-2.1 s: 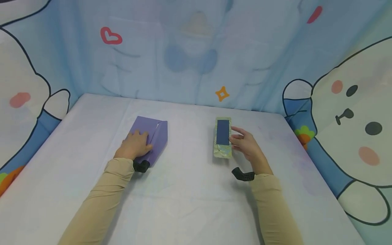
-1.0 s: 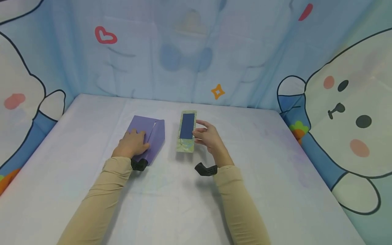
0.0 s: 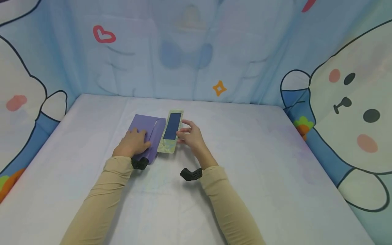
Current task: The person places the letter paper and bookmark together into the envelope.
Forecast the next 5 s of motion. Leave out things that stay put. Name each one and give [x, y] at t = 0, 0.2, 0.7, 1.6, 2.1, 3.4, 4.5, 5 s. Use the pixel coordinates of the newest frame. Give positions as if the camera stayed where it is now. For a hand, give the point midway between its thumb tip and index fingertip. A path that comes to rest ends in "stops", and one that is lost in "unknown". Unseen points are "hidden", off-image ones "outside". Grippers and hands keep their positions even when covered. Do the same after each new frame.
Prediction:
green letter paper with dark blue bookmark: [171, 131] [170, 132] [165, 137] [159, 141] stops
right hand: [190, 126] [190, 127] [185, 131] [181, 133] [172, 146] [169, 149] [166, 148] [164, 151]

